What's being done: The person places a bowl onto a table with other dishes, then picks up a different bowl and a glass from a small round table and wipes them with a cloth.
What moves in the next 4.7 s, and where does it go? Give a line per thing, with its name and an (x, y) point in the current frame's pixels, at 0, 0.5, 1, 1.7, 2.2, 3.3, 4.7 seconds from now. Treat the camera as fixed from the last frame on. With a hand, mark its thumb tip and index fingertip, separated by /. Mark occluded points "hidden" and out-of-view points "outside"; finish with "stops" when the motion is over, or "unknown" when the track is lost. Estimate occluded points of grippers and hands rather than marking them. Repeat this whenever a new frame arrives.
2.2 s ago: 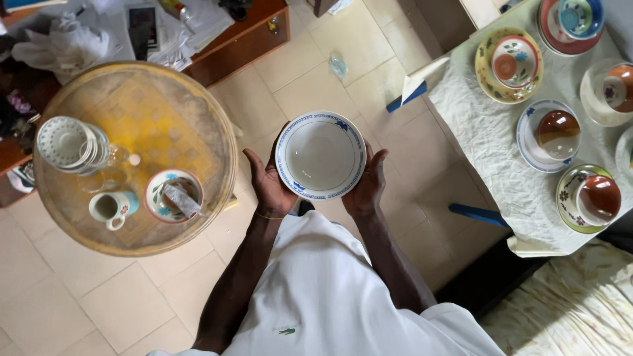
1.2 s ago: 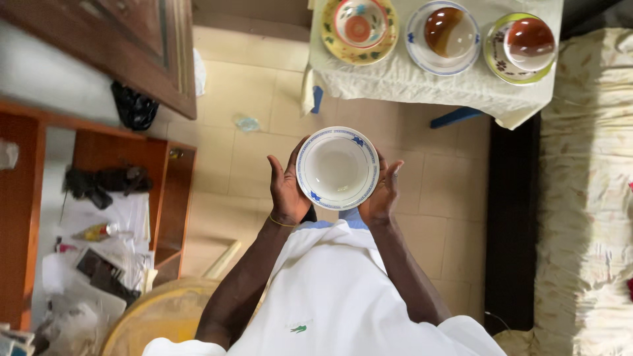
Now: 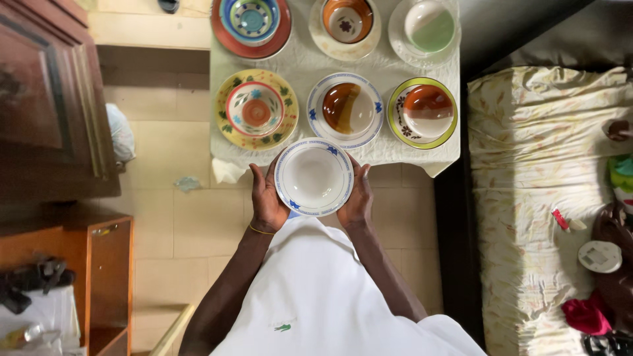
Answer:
white bowl with blue patterned rim: (314, 177) (351, 122) (371, 103) (395, 38) (399, 13) (397, 18) (381, 5)
left hand: (250, 163)/(288, 149) (295, 100)/(329, 96) (320, 84)/(349, 81) (353, 27)/(369, 24) (366, 5)/(375, 2) (374, 12)/(371, 10) (368, 69)/(378, 73)
right hand: (369, 167)/(343, 153) (402, 118)/(381, 107) (417, 98)/(395, 91) (428, 29)/(413, 28) (427, 4)/(415, 2) (410, 17)/(418, 7) (412, 59)/(411, 54)

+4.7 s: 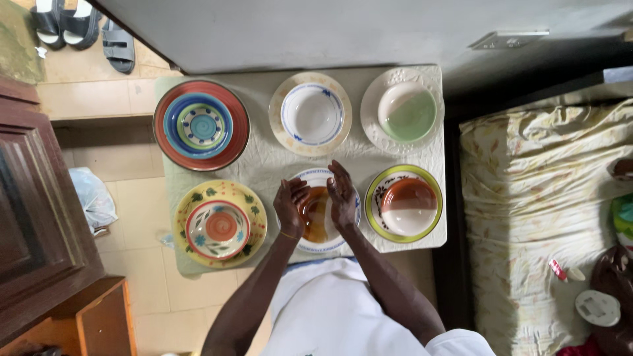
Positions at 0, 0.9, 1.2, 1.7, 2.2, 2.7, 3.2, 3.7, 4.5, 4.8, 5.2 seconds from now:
left hand: (282, 181)/(298, 180) (206, 239)/(225, 230) (164, 281)/(183, 268) outside/(124, 340) outside outside outside outside outside outside outside
right hand: (330, 180)/(333, 164) (287, 225)/(276, 219) (254, 247)/(242, 245) (158, 305)/(151, 305) outside outside outside outside outside outside outside

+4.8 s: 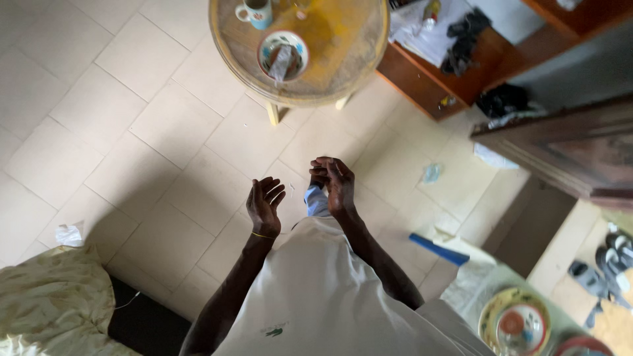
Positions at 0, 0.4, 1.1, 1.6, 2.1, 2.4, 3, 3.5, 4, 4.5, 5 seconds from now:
pink-rimmed bowl with blue flowers: (283, 56) (283, 56) (283, 56) (266, 49) (266, 50) (271, 49) (266, 8) (278, 19) (274, 16) (285, 30) (299, 27)
small white wiping cloth: (281, 64) (281, 64) (281, 64) (281, 64) (269, 68) (273, 67) (269, 37) (275, 34) (295, 31) (273, 53) (299, 18)
left hand: (253, 181)/(270, 179) (254, 137)/(270, 134) (222, 66)/(242, 72) (245, 41)/(253, 46) (250, 40)/(249, 38) (239, 37)/(247, 40) outside (241, 3)/(273, 5) outside (256, 11)/(283, 14) (273, 4)/(301, 6)
right hand: (332, 160)/(319, 160) (325, 103)/(310, 107) (286, 48)/(277, 54) (283, 52)/(300, 49) (279, 50)/(291, 47) (292, 54)/(300, 51) (302, 18)/(303, 14) (265, 15)/(278, 24) (289, 15)/(299, 8) (259, 44)/(259, 28) (292, 15)/outside

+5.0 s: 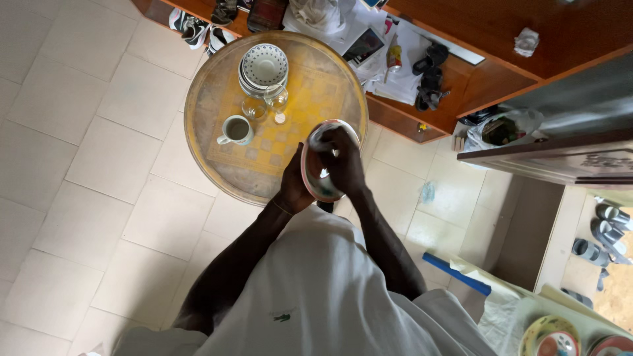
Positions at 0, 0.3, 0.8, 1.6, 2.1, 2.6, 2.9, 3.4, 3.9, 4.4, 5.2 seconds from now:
pink-rimmed bowl with blue flowers: (329, 160) (325, 149) (326, 152) (328, 153) (329, 151) (325, 150) (331, 154) (321, 145) (318, 137) (331, 146) (326, 145)
small white wiping cloth: (319, 141) (325, 179) (307, 193) (339, 115) (325, 162) (323, 166) (338, 132) (334, 151) (304, 171) (324, 133) (342, 113)
left hand: (299, 147)/(325, 139) (290, 138)/(325, 136) (292, 140)/(321, 135) (304, 131)/(325, 117) (296, 131)/(327, 131) (293, 134)/(319, 131) (306, 140)/(332, 136) (287, 135)/(309, 128) (284, 127)/(305, 121) (297, 135)/(320, 122) (299, 135)/(321, 127)
right hand: (322, 154)/(322, 139) (338, 184)/(325, 174) (318, 194)/(310, 190) (351, 136)/(348, 124) (345, 164)/(329, 158) (346, 167)/(330, 161) (353, 147)/(340, 134) (348, 160)/(344, 148) (320, 189)/(311, 178) (331, 150)/(326, 136) (337, 129)/(344, 119)

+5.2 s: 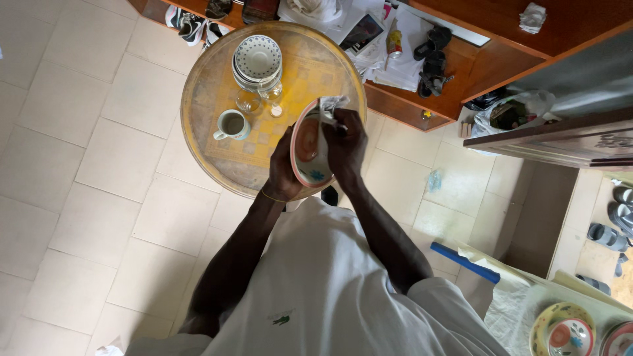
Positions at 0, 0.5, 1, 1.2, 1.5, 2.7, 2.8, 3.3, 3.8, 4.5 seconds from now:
pink-rimmed bowl with blue flowers: (316, 142) (318, 147) (305, 135) (317, 138) (317, 137) (321, 143) (320, 144) (314, 147) (293, 137) (293, 135)
small white wiping cloth: (331, 109) (319, 123) (319, 157) (306, 155) (336, 149) (307, 147) (326, 148) (305, 157) (313, 163) (304, 160)
left hand: (289, 133)/(311, 123) (287, 133)/(323, 127) (271, 129)/(293, 118) (283, 128)/(317, 128) (272, 125)/(302, 118) (296, 140)/(302, 145) (290, 136)/(298, 152) (271, 135)/(301, 141) (242, 135)/(263, 122) (245, 134)/(265, 122)
right hand: (328, 126)/(334, 115) (337, 129)/(329, 122) (321, 177)/(322, 167) (302, 181)/(311, 155) (317, 170)/(327, 146) (329, 164)/(311, 155) (343, 148)/(333, 149) (325, 171)/(312, 151) (334, 171)/(326, 169) (326, 164)/(316, 161)

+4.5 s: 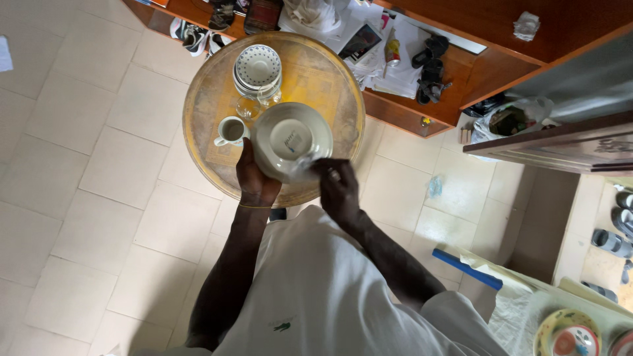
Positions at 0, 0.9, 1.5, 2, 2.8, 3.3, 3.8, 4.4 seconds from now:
pink-rimmed bowl with blue flowers: (292, 142) (299, 141) (306, 136) (293, 137) (292, 137) (301, 145) stops
small white wiping cloth: (303, 167) (314, 142) (316, 105) (304, 169) (329, 144) (338, 127) (300, 155) (288, 161)
left hand: (244, 142)/(264, 129) (260, 131)/(281, 123) (282, 133)/(293, 131) (255, 127)/(273, 117) (254, 127)/(274, 117) (258, 131)/(282, 126) (262, 128)/(283, 124) (263, 136)/(281, 131)
right hand: (325, 171)/(315, 169) (329, 155)/(323, 144) (325, 128)/(324, 110) (318, 185)/(300, 173) (338, 166)/(329, 158) (347, 139)/(341, 131) (324, 163)/(314, 152) (311, 174)/(300, 167)

